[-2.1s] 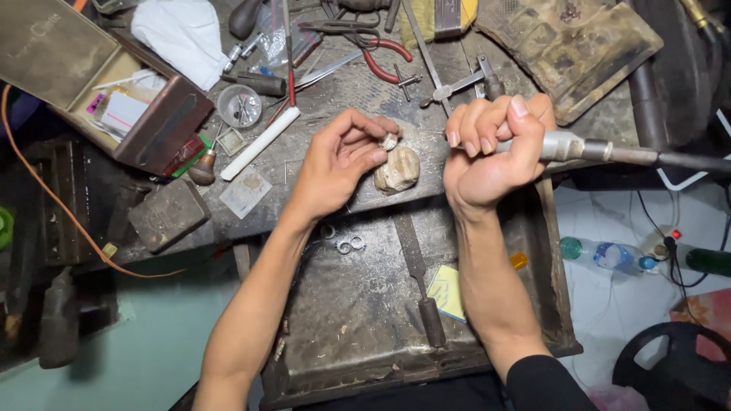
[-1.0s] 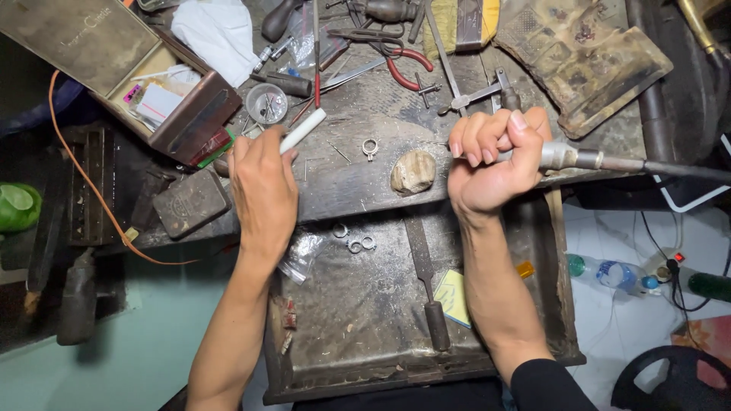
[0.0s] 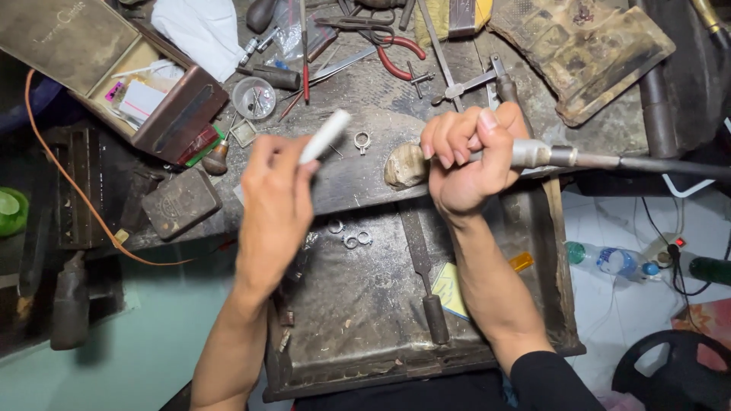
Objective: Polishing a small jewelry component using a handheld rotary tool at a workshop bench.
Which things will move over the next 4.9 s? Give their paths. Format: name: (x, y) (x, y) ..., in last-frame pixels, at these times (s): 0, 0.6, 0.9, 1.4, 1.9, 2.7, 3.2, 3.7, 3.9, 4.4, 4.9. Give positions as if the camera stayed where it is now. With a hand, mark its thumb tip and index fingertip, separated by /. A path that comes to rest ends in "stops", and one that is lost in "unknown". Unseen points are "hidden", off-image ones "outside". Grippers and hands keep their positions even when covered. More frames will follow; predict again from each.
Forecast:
rotary tool handpiece with flexible shaft: (525, 153) (533, 137) (536, 137) (536, 142) (529, 136) (527, 135) (525, 138) (525, 137) (524, 136) (545, 140) (545, 146)
silver ring: (362, 140) (370, 135) (411, 140) (410, 141) (410, 141) (409, 142) (410, 142) (410, 142) (409, 142) (408, 141) (388, 136)
white wax stick: (312, 152) (265, 141) stops
left hand: (310, 160)/(314, 142) (373, 147)/(378, 122) (405, 140)/(409, 127) (406, 143)/(412, 135) (405, 143)/(404, 144) (406, 144)/(399, 146) (407, 144)/(400, 147) (406, 144)/(399, 146) (406, 143)/(398, 146) (404, 147)/(403, 146) (392, 148)/(391, 119)
right hand: (486, 113)/(484, 144) (519, 86)/(493, 116) (520, 94)/(502, 127) (508, 98)/(505, 127) (487, 101)/(488, 129) (482, 102)/(485, 130) (479, 106)/(484, 132) (480, 105)/(483, 132) (479, 104)/(482, 131) (497, 109)/(498, 134) (501, 107)/(505, 137)

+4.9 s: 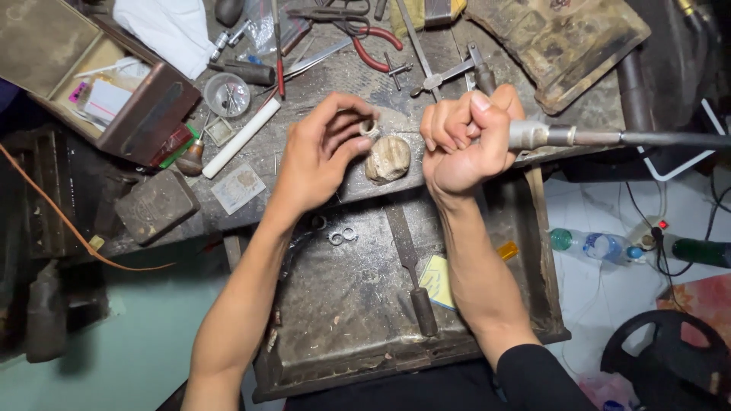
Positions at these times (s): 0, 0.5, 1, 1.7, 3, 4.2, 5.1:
rotary tool handpiece with flexible shaft: (523, 135) (520, 139) (510, 141) (491, 147) (517, 134) (503, 130) (502, 130)
silver ring: (369, 129) (337, 149) (337, 147) hidden (389, 135) stops
white wax stick: (241, 138) (241, 138) (249, 131) (345, 161) (245, 132) stops
left hand: (373, 141)/(370, 111) (336, 169)/(335, 145) (267, 132)/(251, 116) (357, 162)/(355, 144) (386, 138)/(389, 125) (385, 139)/(373, 144) (386, 140)/(372, 145)
right hand: (478, 96)/(484, 126) (476, 102)/(484, 133) (466, 105)/(475, 135) (445, 117)/(447, 146) (475, 98)/(479, 127) (455, 101)/(462, 125) (453, 102)/(459, 125)

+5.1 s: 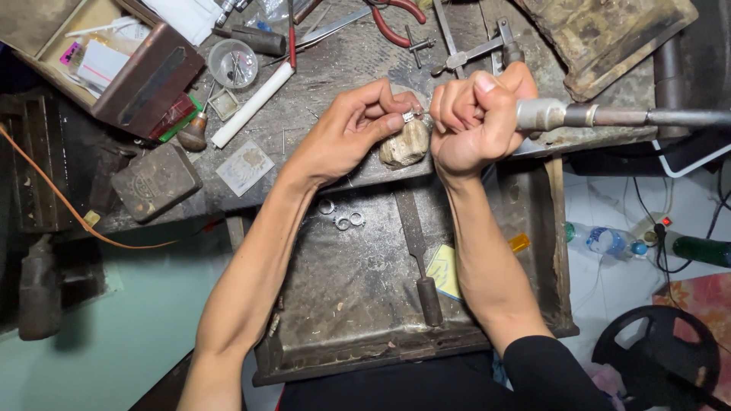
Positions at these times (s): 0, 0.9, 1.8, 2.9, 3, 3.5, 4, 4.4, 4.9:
rotary tool handpiece with flexible shaft: (536, 114) (557, 121) (561, 119) (560, 118) (567, 117) (573, 115) (560, 110) (521, 116) (533, 119)
silver ring: (408, 116) (405, 116) (377, 117) (356, 127) stops
white wax stick: (252, 105) (252, 105) (252, 105) (252, 105) (252, 105) (252, 105) (272, 108) (357, 146) (295, 123)
left hand: (404, 121)/(388, 125) (399, 122)/(395, 118) (379, 133)/(373, 97) (386, 172)/(383, 180) (391, 205)/(379, 203) (275, 120)/(261, 109) (265, 123)/(259, 116) (351, 157)/(347, 146) (288, 133)/(289, 127)
right hand: (484, 80)/(488, 106) (507, 83)/(511, 113) (513, 82)/(516, 114) (511, 91)/(512, 120) (514, 89)/(518, 118) (524, 87)/(525, 119) (509, 78)/(514, 111) (470, 83)/(477, 115) (482, 82)/(487, 116)

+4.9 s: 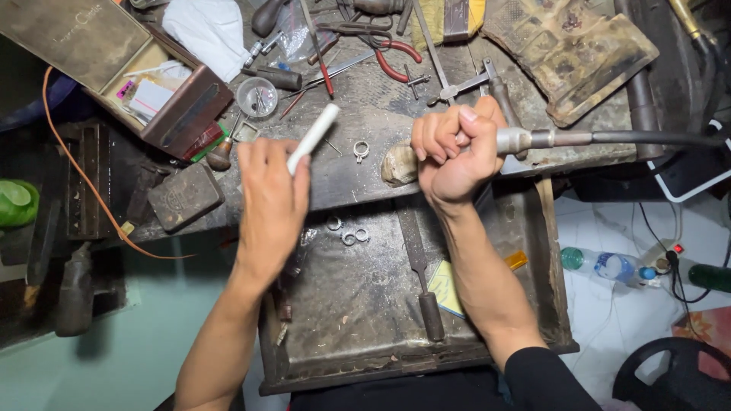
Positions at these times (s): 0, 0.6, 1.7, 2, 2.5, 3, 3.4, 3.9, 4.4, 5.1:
rotary tool handpiece with flexible shaft: (509, 140) (529, 135) (516, 140) (511, 140) (509, 138) (507, 136) (524, 140) (511, 143) (509, 142) (523, 143)
silver ring: (360, 150) (371, 139) (404, 141) stops
white wax stick: (306, 146) (267, 133) stops
left hand: (300, 156)/(300, 151) (374, 151)/(380, 122) (399, 146)/(405, 137) (400, 146)/(404, 141) (400, 146)/(395, 147) (399, 146)/(394, 146) stops
right hand: (464, 111)/(470, 139) (485, 105)/(493, 133) (473, 106)/(478, 136) (466, 105)/(473, 133) (462, 111)/(470, 133) (461, 109)/(469, 130) (476, 110)/(484, 135) (466, 115)/(471, 138) (463, 116)/(471, 136) (475, 115)/(483, 135)

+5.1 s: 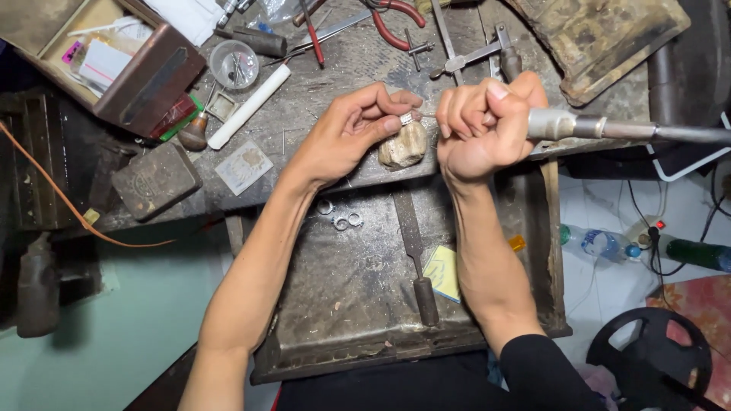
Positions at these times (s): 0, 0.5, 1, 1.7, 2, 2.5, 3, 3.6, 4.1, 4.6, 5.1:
rotary tool handpiece with flexible shaft: (546, 124) (533, 122) (530, 118) (569, 122) (574, 122) (596, 125) (594, 124) (559, 118) (544, 120) (533, 119) (525, 124)
left hand: (402, 123)/(391, 126) (402, 125)/(392, 125) (402, 124)/(390, 125) (401, 123)/(401, 119) (398, 129)/(396, 119) (400, 130)/(395, 99) (402, 130)/(393, 94) (400, 131)/(405, 107) (400, 126)/(407, 108) (401, 125)/(400, 124) (401, 128)/(400, 126)
right hand: (493, 90)/(500, 114) (481, 88)/(486, 113) (477, 87)/(486, 111) (517, 87)/(515, 116) (524, 86)/(520, 115) (545, 88)/(541, 119) (543, 87)/(541, 116) (506, 87)/(509, 114) (491, 86)/(496, 115) (480, 88)/(487, 114) (474, 92)/(479, 117)

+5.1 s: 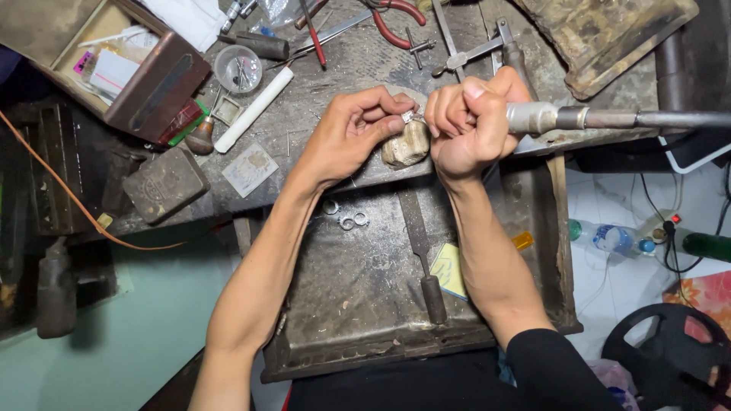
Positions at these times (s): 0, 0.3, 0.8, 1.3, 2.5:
rotary tool handpiece with flexible shaft: (527, 118) (536, 120) (533, 119) (528, 108) (514, 57)
silver ring: (408, 116) (408, 115) (408, 115) (407, 115) (383, 98)
left hand: (403, 126)/(401, 124) (403, 124)/(399, 124) (403, 123)/(401, 122) (404, 123)/(399, 122) (380, 104)/(387, 80)
right hand: (474, 88)/(480, 112) (482, 86)/(491, 111) (482, 84)/(488, 111) (475, 76)/(483, 101) (532, 29)/(516, 38)

